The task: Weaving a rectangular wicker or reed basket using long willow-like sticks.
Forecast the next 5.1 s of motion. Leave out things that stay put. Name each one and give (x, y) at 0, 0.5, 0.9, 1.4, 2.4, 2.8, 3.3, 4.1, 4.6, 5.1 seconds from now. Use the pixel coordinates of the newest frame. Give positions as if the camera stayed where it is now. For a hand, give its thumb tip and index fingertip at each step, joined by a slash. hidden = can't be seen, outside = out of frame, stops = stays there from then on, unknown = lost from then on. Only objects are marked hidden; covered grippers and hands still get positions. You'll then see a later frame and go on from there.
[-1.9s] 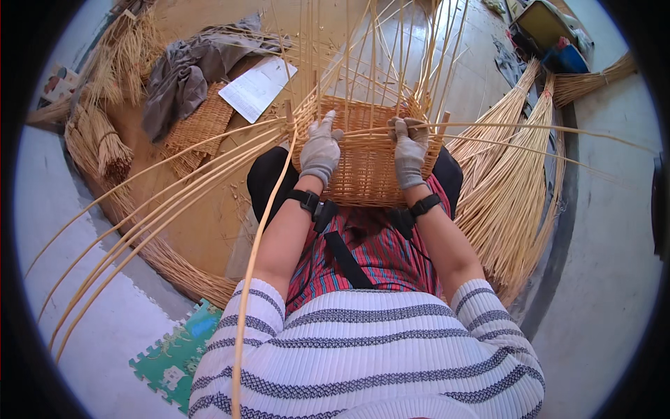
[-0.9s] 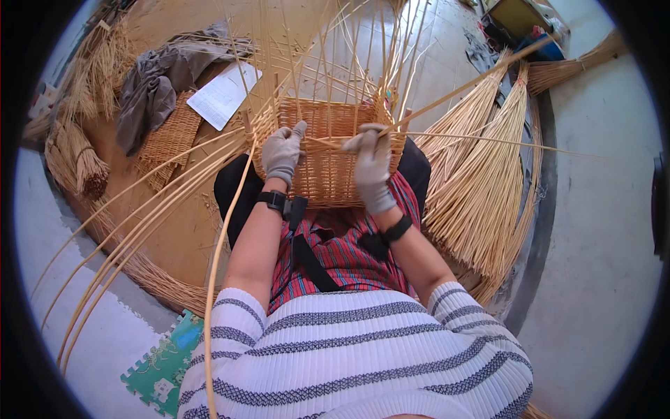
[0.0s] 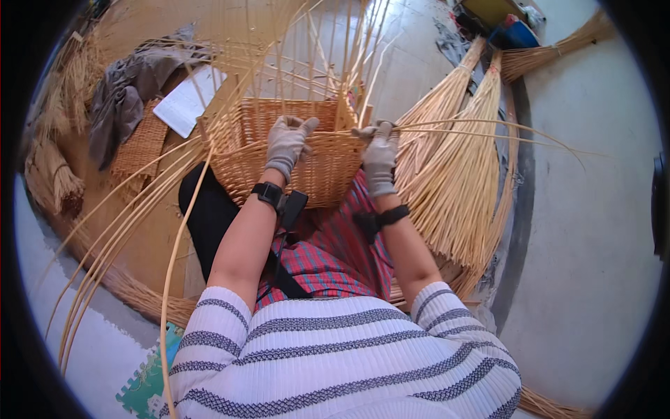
rectangular wicker basket: (288, 155) (284, 154) (284, 154) (281, 155) (281, 150) (276, 159) (285, 157) (276, 147) stops
long willow weaving stick: (461, 120) (417, 114) (440, 69) (430, 124) hidden hidden hidden hidden hidden hidden
long willow weaving stick: hidden hidden hidden hidden hidden (111, 265) (186, 324) (400, 108) (215, 58) (412, 133)
left hand: (316, 122)/(302, 126) (349, 127)/(345, 132) (350, 118)/(338, 98) (358, 148)/(362, 117) (356, 133)/(359, 114) (177, 183)/(180, 180) (206, 160)/(187, 128) (241, 154)/(231, 146) (238, 144)/(228, 141) (231, 149)/(222, 135)
right hand: (382, 127)/(373, 126) (400, 108)/(413, 101) (422, 74)/(428, 66) (410, 128)/(421, 113) (358, 110)/(366, 104) (336, 109)/(356, 92) (213, 285)/(224, 267) (313, 122)/(312, 118) (224, 70)/(221, 35) (314, 130)/(318, 125)

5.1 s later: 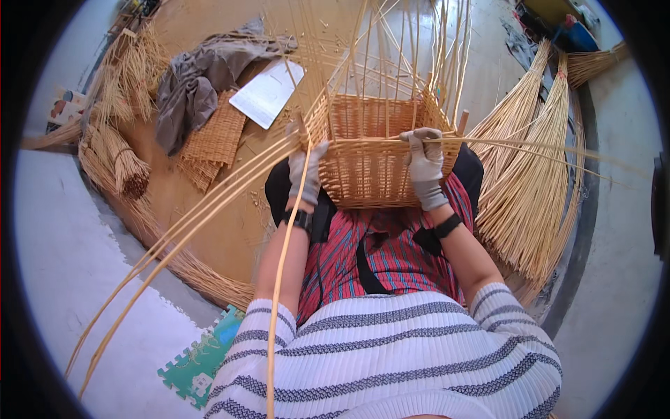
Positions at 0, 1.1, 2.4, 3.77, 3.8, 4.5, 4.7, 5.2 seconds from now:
long willow weaving stick: (502, 142) (538, 124) hidden hidden hidden hidden hidden hidden
long willow weaving stick: hidden hidden hidden (456, 142) (477, 139) (335, 16) (514, 151) (531, 152)
left hand: (324, 144)/(313, 128) (375, 121)/(361, 125) (410, 138)/(407, 126) (309, 167)/(298, 150) (309, 168)/(299, 151) (348, 122)/(339, 130) (351, 125)/(340, 130) (359, 113)/(343, 107)
right hand: (410, 131)/(415, 127) (435, 136)/(423, 142) (436, 171)/(428, 173) (417, 131)/(408, 127) (420, 135)/(412, 132) (351, 63)/(350, 37) (443, 123)/(444, 107) (452, 132)/(460, 128)

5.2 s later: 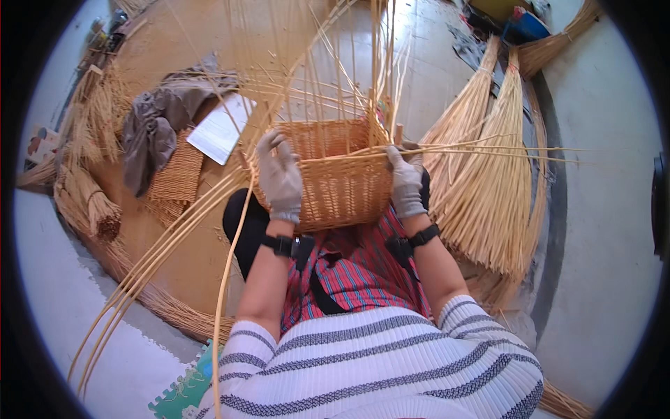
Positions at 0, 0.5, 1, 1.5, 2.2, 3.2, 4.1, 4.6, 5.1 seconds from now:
long willow weaving stick: (476, 150) (408, 113) (426, 107) hidden hidden hidden hidden hidden hidden
long willow weaving stick: hidden hidden hidden hidden (249, 300) (387, 137) (308, 165) (297, 113) (376, 138)
left hand: (295, 141)/(281, 137) (338, 147)/(332, 159) (373, 166)/(381, 133) (340, 185)/(344, 163) (226, 212)/(229, 209) (220, 196)/(232, 194) (281, 173)/(266, 165) (275, 170)/(263, 158) (259, 182)/(243, 178)
right hand: (391, 145)/(399, 140) (392, 113)/(408, 94) (407, 118)/(423, 100) (416, 135)/(416, 124) (212, 278)/(178, 236) (350, 137)/(336, 148) (298, 169)/(290, 156) (288, 148)/(300, 104) (364, 132)/(372, 120)

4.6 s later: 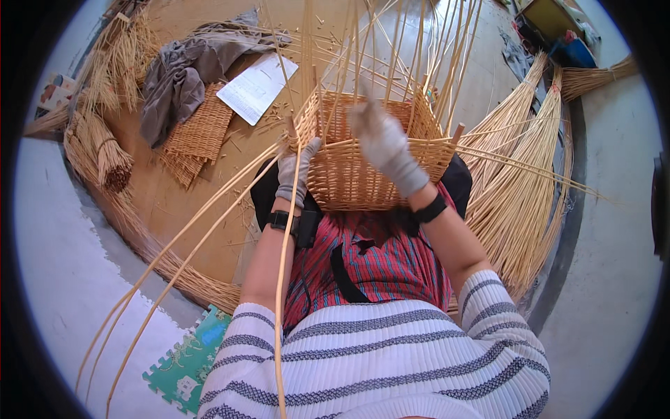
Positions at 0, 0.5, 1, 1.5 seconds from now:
long willow weaving stick: (364, 89) (437, 132) (369, 41) (546, 131)
left hand: (319, 143)/(307, 127) (300, 152)/(282, 145) (362, 134)/(359, 142) (375, 124)/(354, 133)
right hand: (345, 123)/(365, 79) (424, 124)/(433, 113) (372, 77)/(378, 46) (442, 144)/(436, 141)

